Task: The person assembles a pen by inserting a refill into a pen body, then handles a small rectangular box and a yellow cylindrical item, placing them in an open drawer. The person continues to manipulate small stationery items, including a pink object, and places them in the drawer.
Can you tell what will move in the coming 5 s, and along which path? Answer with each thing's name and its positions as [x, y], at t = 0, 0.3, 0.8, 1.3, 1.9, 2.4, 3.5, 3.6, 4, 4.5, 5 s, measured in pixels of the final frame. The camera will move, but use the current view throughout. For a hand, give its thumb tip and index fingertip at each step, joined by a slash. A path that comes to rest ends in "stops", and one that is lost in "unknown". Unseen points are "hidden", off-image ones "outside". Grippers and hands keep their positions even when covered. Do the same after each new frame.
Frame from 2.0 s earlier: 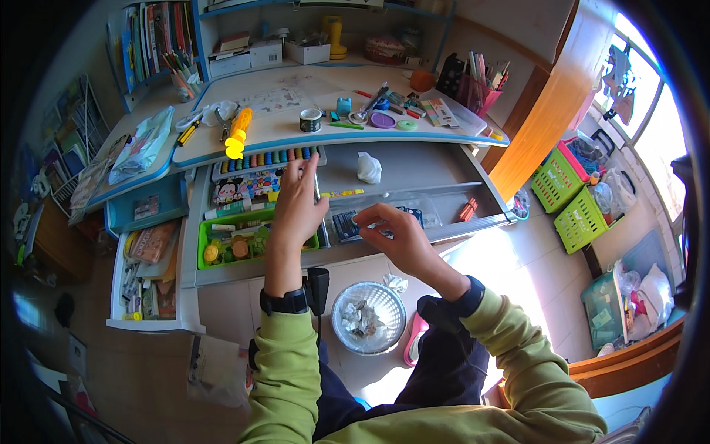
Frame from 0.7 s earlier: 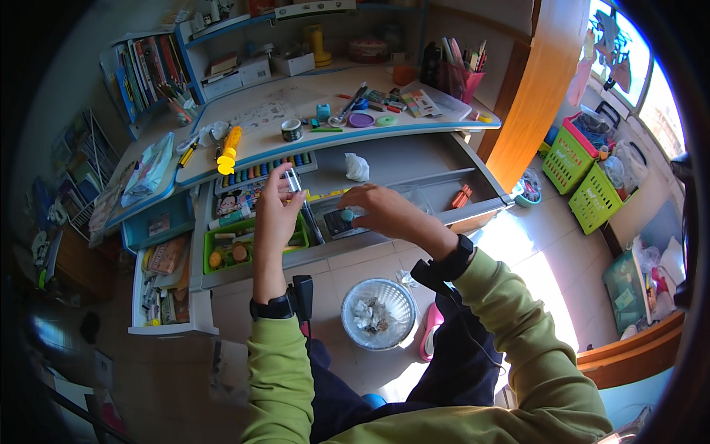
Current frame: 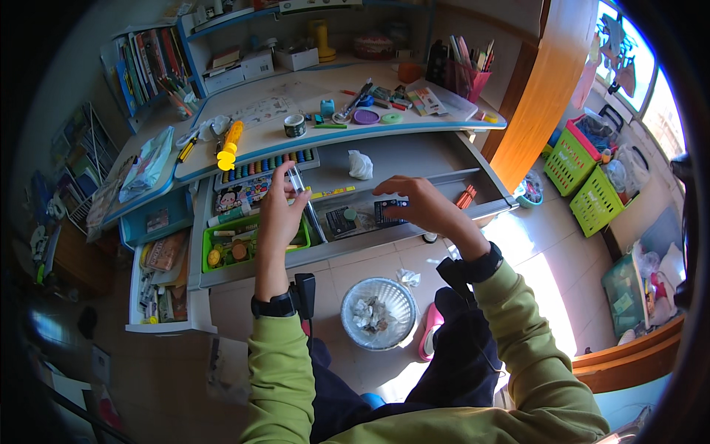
small blue cartridge box: [388, 211] [392, 211] [387, 211] [399, 190] [387, 181] [373, 182] [376, 185] [377, 183] [375, 194] [379, 198] [385, 194]
left hand: [309, 193]/[294, 164] [304, 187]/[290, 161] [307, 199]/[289, 170] [385, 228]/[373, 176] [375, 191]/[365, 162] [355, 185]/[358, 163] [358, 191]/[361, 170] [362, 194]/[365, 170] [360, 194]/[363, 175] [363, 210]/[361, 179] [385, 223]/[370, 181]
right hand: [387, 213]/[376, 195] [393, 212]/[384, 194] [388, 223]/[373, 198] [405, 184]/[405, 178] [398, 189]/[383, 174] [376, 201]/[364, 177] [381, 208]/[364, 174] [376, 206]/[368, 171] [377, 219]/[375, 177] [383, 221]/[376, 177] [377, 216]/[389, 167]

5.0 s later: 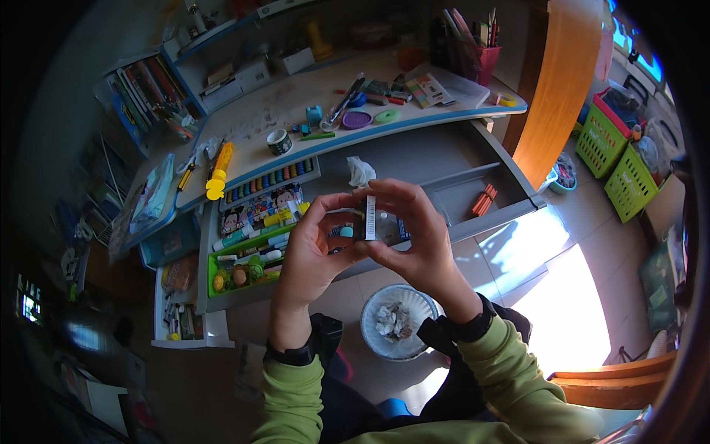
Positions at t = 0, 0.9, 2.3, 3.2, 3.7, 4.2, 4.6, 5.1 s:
left hand: [376, 248]/[358, 200] [376, 248]/[353, 205] [382, 243]/[366, 196] [354, 223]/[353, 195] [355, 229]/[358, 197] [354, 231]/[358, 200] [358, 217]/[360, 198] [351, 201]/[355, 184]
right hand: [364, 243]/[373, 184] [361, 248]/[364, 198] [377, 246]/[367, 197] [380, 236]/[363, 200] [377, 244]/[369, 198] [377, 247]/[370, 198] [380, 238]/[363, 199] [383, 231]/[371, 195]

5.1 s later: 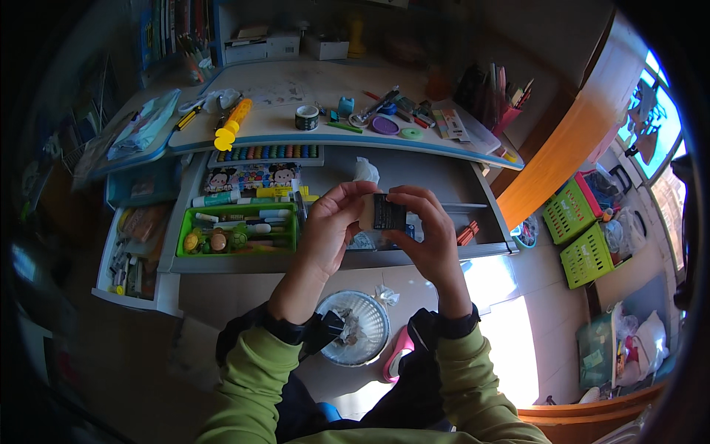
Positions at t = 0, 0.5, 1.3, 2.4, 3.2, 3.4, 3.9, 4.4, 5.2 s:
clear plastic tube with green end cap: [302, 209] [302, 209] [302, 209] [302, 209] [323, 212] [319, 203] [291, 206] [283, 198] [278, 201]
small blue cartridge box: [386, 212] [361, 193] [342, 176] hidden hidden hidden hidden hidden hidden
bunch of dark ink cartridges: hidden [345, 204] [348, 202] [332, 198] [261, 199] [256, 201] [253, 193] [251, 193] [246, 191]
left hand: [362, 198]/[370, 183] [321, 181]/[341, 164] [325, 183]/[343, 176] [312, 182]/[330, 169] [235, 172]/[243, 165] [234, 173]/[238, 162] [229, 173]/[226, 160] [232, 173]/[227, 166] [215, 173]/[221, 159]
right hand: [385, 235]/[389, 198] [369, 210]/[356, 177] [362, 175]/[333, 165] [348, 234]/[336, 208] [298, 181]/[316, 164] [299, 166]/[311, 157] [272, 213]/[268, 196] [266, 208]/[264, 191] [263, 212]/[266, 197]

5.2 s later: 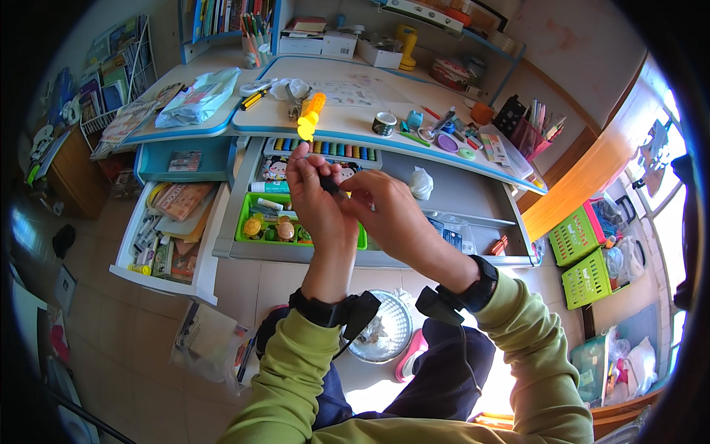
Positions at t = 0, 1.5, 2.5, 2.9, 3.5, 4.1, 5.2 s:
clear plastic tube with green end cap: [348, 198] [359, 198] [385, 219] [383, 220] [379, 217] [362, 213] [409, 157]
bunch of dark ink cartridges: [328, 183] [337, 181] [346, 185] [344, 191] [339, 193] [328, 193] [338, 203]
left hand: [295, 160]/[302, 147] [313, 156]/[307, 144] [330, 154]/[323, 127] [329, 156]/[311, 129] [327, 155]/[309, 125] [286, 154]/[291, 133] [295, 160]/[314, 145]
right hand: [347, 206]/[349, 192] [351, 197]/[346, 178] [353, 189]/[349, 172] [355, 186]/[348, 170] [370, 175]/[359, 158] [355, 208]/[346, 179] [430, 141]/[427, 118]

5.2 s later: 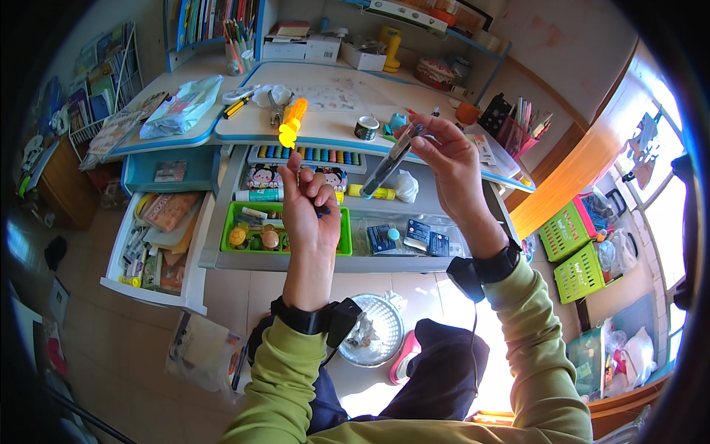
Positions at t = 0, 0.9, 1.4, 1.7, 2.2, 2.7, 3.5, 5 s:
clear plastic tube with green end cap: [392, 161] [414, 155] [423, 144] [409, 143] [414, 145] [414, 145] [403, 173] [391, 149]
left hand: [277, 168]/[296, 152] [359, 159]/[358, 159] [383, 175]/[390, 180] [372, 169]/[369, 164] [374, 170]/[366, 158] [375, 171]/[366, 156] [347, 157]/[348, 173] [322, 156]/[343, 166]
right hand: [412, 144]/[409, 121] [462, 122]/[450, 101] [469, 121]/[459, 97] [472, 118]/[458, 95] [494, 115]/[484, 111] [488, 119]/[490, 111] [491, 126]/[487, 125] [451, 143]/[462, 134]

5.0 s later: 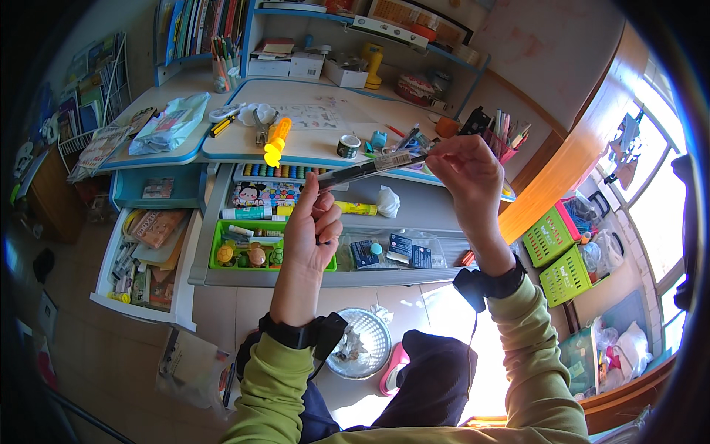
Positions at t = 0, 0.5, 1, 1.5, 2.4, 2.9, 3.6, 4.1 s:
clear plastic tube with green end cap: [372, 168] [373, 164] [388, 160] [393, 156] [421, 173] [382, 241] [438, 224] [468, 223]
left hand: [306, 175]/[326, 184] [310, 176]/[335, 184] [336, 182]/[346, 172] [345, 186]/[354, 173] [292, 181]/[326, 174] [273, 189]/[297, 166] [285, 183]/[307, 178] [377, 206]/[374, 205]
right hand: [429, 160]/[440, 151] [429, 154]/[438, 144] [449, 136]/[454, 127] [457, 135]/[457, 117] [451, 113]/[440, 109] [360, 233]/[345, 186] [460, 202]/[461, 186] [479, 211]/[484, 199]

